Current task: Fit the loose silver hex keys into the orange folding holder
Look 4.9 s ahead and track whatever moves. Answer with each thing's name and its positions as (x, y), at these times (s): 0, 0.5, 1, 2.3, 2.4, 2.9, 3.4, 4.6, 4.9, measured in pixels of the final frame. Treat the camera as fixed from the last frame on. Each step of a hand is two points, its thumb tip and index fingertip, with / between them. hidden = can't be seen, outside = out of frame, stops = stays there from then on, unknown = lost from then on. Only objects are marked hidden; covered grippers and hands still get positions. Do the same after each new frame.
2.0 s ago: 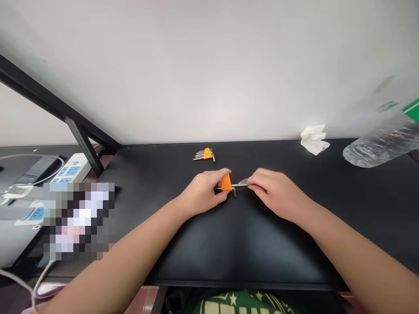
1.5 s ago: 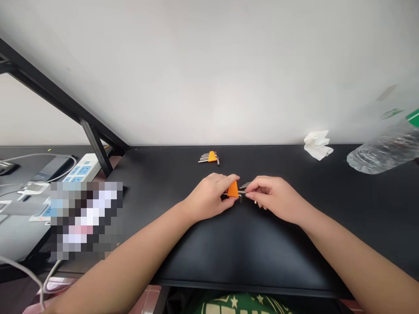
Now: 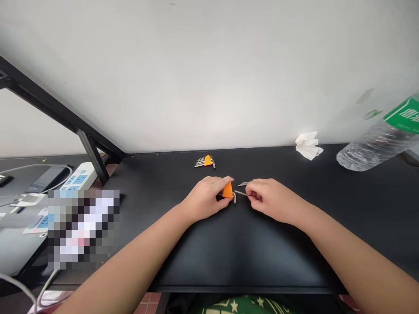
left hand: (227, 196)/(233, 182) (229, 197)/(237, 184) (230, 197)/(236, 185) (226, 195)/(232, 181) (227, 196)/(232, 182) (227, 198)/(233, 182) (230, 198)/(236, 186) (228, 195)/(234, 188) (225, 197)/(229, 201)
right hand: (255, 197)/(256, 202) (247, 197)/(251, 201) (236, 189)/(240, 192) (254, 193)/(255, 196) (252, 194)/(253, 197) (252, 194)/(255, 200) (232, 185)/(240, 193) (237, 195)/(246, 201) (234, 199)/(243, 206)

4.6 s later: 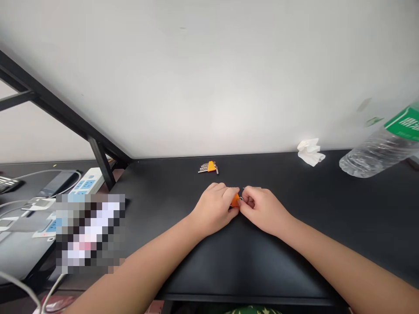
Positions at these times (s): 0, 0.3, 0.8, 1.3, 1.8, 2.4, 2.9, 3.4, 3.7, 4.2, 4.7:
orange hex key holder: (234, 201) (233, 200) (230, 200) (238, 195) (235, 196) (231, 194) (231, 194) (232, 196) (236, 199) (237, 198) (231, 191)
small silver hex key: hidden (252, 191) hidden hidden hidden (251, 190) (250, 199) (242, 195) (245, 198) (241, 196) hidden
left hand: (232, 202)/(238, 195) (229, 204)/(233, 208) (237, 205)/(232, 193) (238, 201)/(235, 186) (235, 203)/(239, 186) (227, 199)/(236, 183) (228, 200)/(235, 185) (229, 201)/(238, 187) (232, 202)/(242, 192) (235, 202)/(242, 192) (228, 199)/(238, 185)
right hand: (241, 202)/(250, 208) (239, 206)/(247, 213) (236, 202)/(245, 204) (238, 195)/(244, 200) (237, 196)/(243, 201) (256, 191)/(256, 195) (260, 203)/(262, 206) (250, 200)/(253, 205) (249, 200)/(252, 205) (239, 196)/(244, 197) (260, 189)/(260, 191)

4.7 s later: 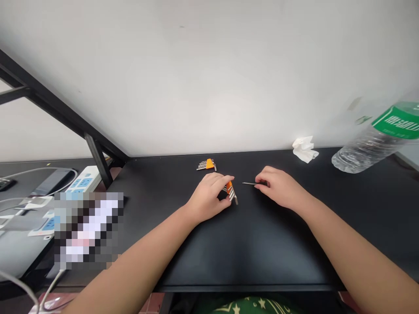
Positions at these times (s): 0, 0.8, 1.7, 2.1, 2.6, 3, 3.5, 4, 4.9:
orange hex key holder: (229, 187) (231, 188) (238, 198) (235, 195) (235, 194) (236, 197) (235, 196) (235, 195) (232, 191)
thin silver hex key: (249, 183) (241, 187) (244, 191) (240, 191) (240, 190) (241, 191) (244, 186) (247, 181) (241, 190)
left hand: (226, 194)/(236, 180) (229, 195)/(234, 182) (235, 202)/(241, 190) (231, 200)/(238, 191) (231, 197)/(239, 190) (232, 196)/(240, 191) (232, 195)/(242, 190) (231, 196)/(246, 182) (229, 194)/(238, 182)
right hand: (257, 184)/(257, 187) (251, 198)/(252, 198) (240, 190)/(248, 192) (239, 190)/(244, 199) (240, 193)/(246, 200) (238, 191)/(244, 196) (239, 194)/(248, 202) (246, 190)/(258, 196) (251, 199)/(251, 199)

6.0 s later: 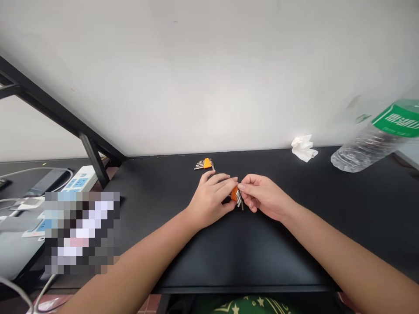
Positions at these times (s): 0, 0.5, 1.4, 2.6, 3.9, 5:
orange hex key holder: (234, 194) (232, 196) (229, 187) (220, 182) (232, 188) (225, 183)
left hand: (231, 196)/(240, 186) (230, 196)/(238, 188) (228, 190)/(230, 179) (219, 188)/(219, 178) (231, 192)/(232, 179) (225, 190)/(225, 174)
right hand: (238, 185)/(244, 192) (234, 191)/(241, 195) (233, 191)/(231, 192) (256, 180)/(253, 178) (239, 187)/(242, 194) (255, 185)/(253, 189)

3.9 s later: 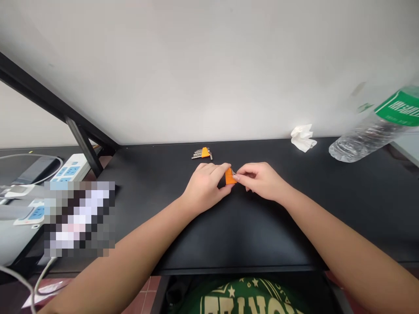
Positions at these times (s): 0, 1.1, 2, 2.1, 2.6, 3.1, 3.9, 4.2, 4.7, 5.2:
orange hex key holder: (230, 177) (223, 172) (222, 171) (223, 172) (229, 177) (232, 181) (233, 185) (232, 184) stops
left hand: (229, 181)/(230, 168) (223, 179)/(222, 163) (222, 178)/(222, 163) (223, 178)/(222, 163) (229, 182)/(232, 171) (230, 182)/(235, 173) (231, 184)/(236, 179) (229, 182)/(235, 178) (229, 183)/(234, 177) (227, 183)/(237, 175)
right hand: (237, 176)/(239, 183) (252, 174)/(251, 179) (247, 178)/(247, 177) (248, 179)/(246, 180) (230, 179)/(232, 181) (232, 179)/(246, 188) (239, 183)/(242, 186) (237, 179)/(240, 181) (240, 182)/(239, 180) (246, 182)/(245, 178)

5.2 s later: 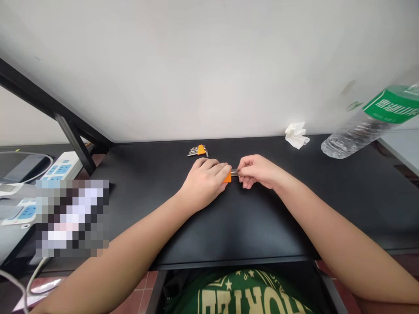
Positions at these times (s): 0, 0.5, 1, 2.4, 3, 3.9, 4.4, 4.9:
orange hex key holder: (228, 177) (216, 168) stops
left hand: (222, 179)/(232, 171) (213, 172)/(220, 163) (214, 172)/(217, 161) stops
right hand: (241, 177)/(240, 174) (248, 169)/(250, 166) (245, 166)/(246, 163) (250, 165)/(244, 168) (247, 170)/(241, 174) (252, 174)/(252, 176) (246, 170)/(244, 176) (252, 169)/(247, 175)

